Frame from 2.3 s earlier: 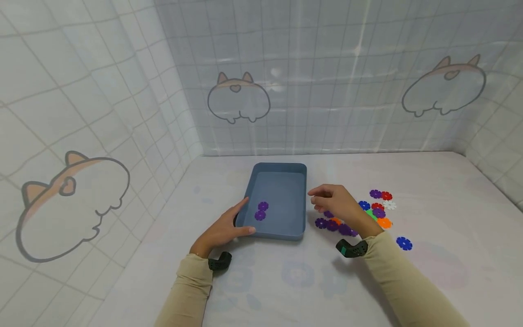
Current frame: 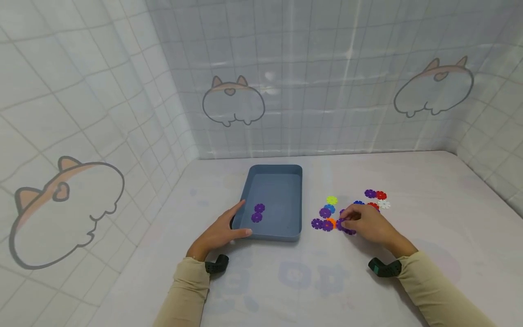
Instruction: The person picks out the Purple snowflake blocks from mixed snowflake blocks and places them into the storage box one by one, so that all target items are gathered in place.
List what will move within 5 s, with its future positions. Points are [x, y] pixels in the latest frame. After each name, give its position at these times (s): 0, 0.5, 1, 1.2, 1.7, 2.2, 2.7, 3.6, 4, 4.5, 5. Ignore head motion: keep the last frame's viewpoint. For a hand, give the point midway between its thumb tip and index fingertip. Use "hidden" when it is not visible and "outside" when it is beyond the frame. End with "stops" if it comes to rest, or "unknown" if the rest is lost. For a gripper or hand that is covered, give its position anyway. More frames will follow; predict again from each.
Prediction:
purple snowflake block: [342, 224] [342, 221] [343, 218] [343, 217] [343, 213] [344, 211] [343, 209] [324, 204] [311, 199] [300, 194] [292, 191]
right hand: [336, 224] [337, 218] [337, 214] [337, 213] [337, 212] [338, 209] [338, 208] [319, 203] [305, 198] [294, 194] [286, 190]

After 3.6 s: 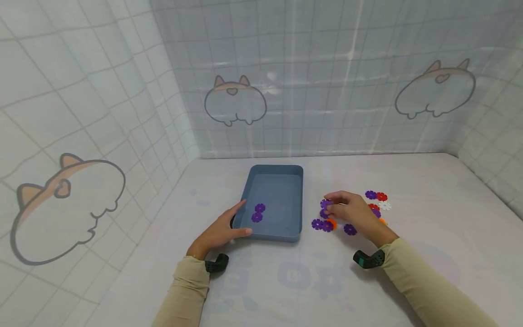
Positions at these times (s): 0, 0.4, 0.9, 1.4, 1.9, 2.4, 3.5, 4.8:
purple snowflake block: [325, 204] [312, 200] [301, 194] [293, 191] [288, 192] [281, 193] [273, 192] [267, 198]
right hand: [320, 204] [305, 199] [295, 194] [287, 190] [281, 191] [274, 192] [265, 192] [260, 198]

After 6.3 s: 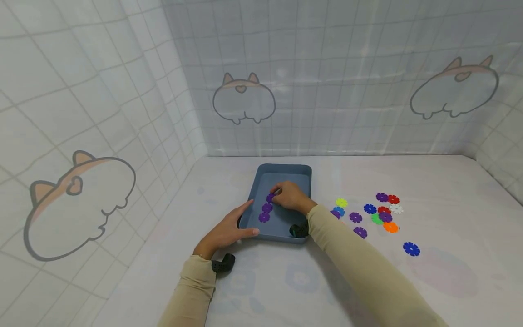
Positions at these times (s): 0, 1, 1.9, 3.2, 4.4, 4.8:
right hand: [264, 198] [264, 198] [265, 197] [294, 191] [346, 212] [354, 223]

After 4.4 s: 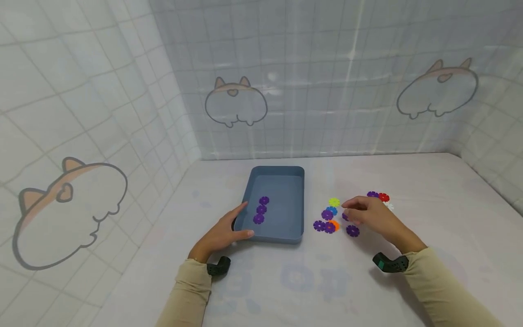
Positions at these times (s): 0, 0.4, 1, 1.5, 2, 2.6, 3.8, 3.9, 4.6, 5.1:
purple snowflake block: [352, 231] [352, 231] [352, 231] [352, 230] [353, 228] [352, 226] [353, 217] [353, 217] [351, 215] [350, 212]
right hand: [338, 210] [346, 222] [347, 232] [347, 233] [349, 231] [347, 227] [348, 217] [347, 216] [347, 214] [344, 214]

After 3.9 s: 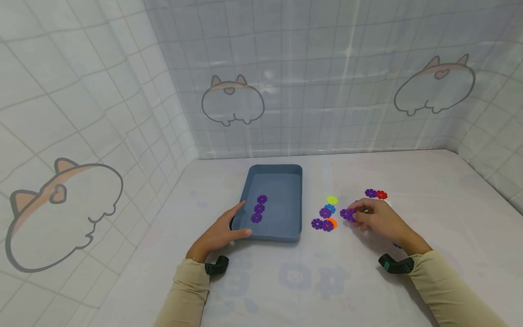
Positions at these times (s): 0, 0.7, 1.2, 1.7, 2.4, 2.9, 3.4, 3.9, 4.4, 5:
purple snowflake block: [351, 215] [349, 213] [348, 210] [331, 210] [304, 194] [287, 190] [279, 187] [274, 187] [271, 187] [269, 189]
right hand: [345, 214] [345, 212] [342, 212] [325, 212] [297, 195] [281, 191] [272, 187] [267, 187] [266, 186] [262, 188]

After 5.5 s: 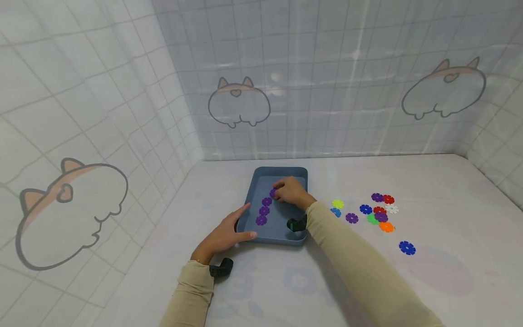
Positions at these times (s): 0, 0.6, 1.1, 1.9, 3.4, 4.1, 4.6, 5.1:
right hand: [267, 192] [266, 193] [264, 192] [262, 193] [264, 190] [288, 185] [313, 194] [325, 209]

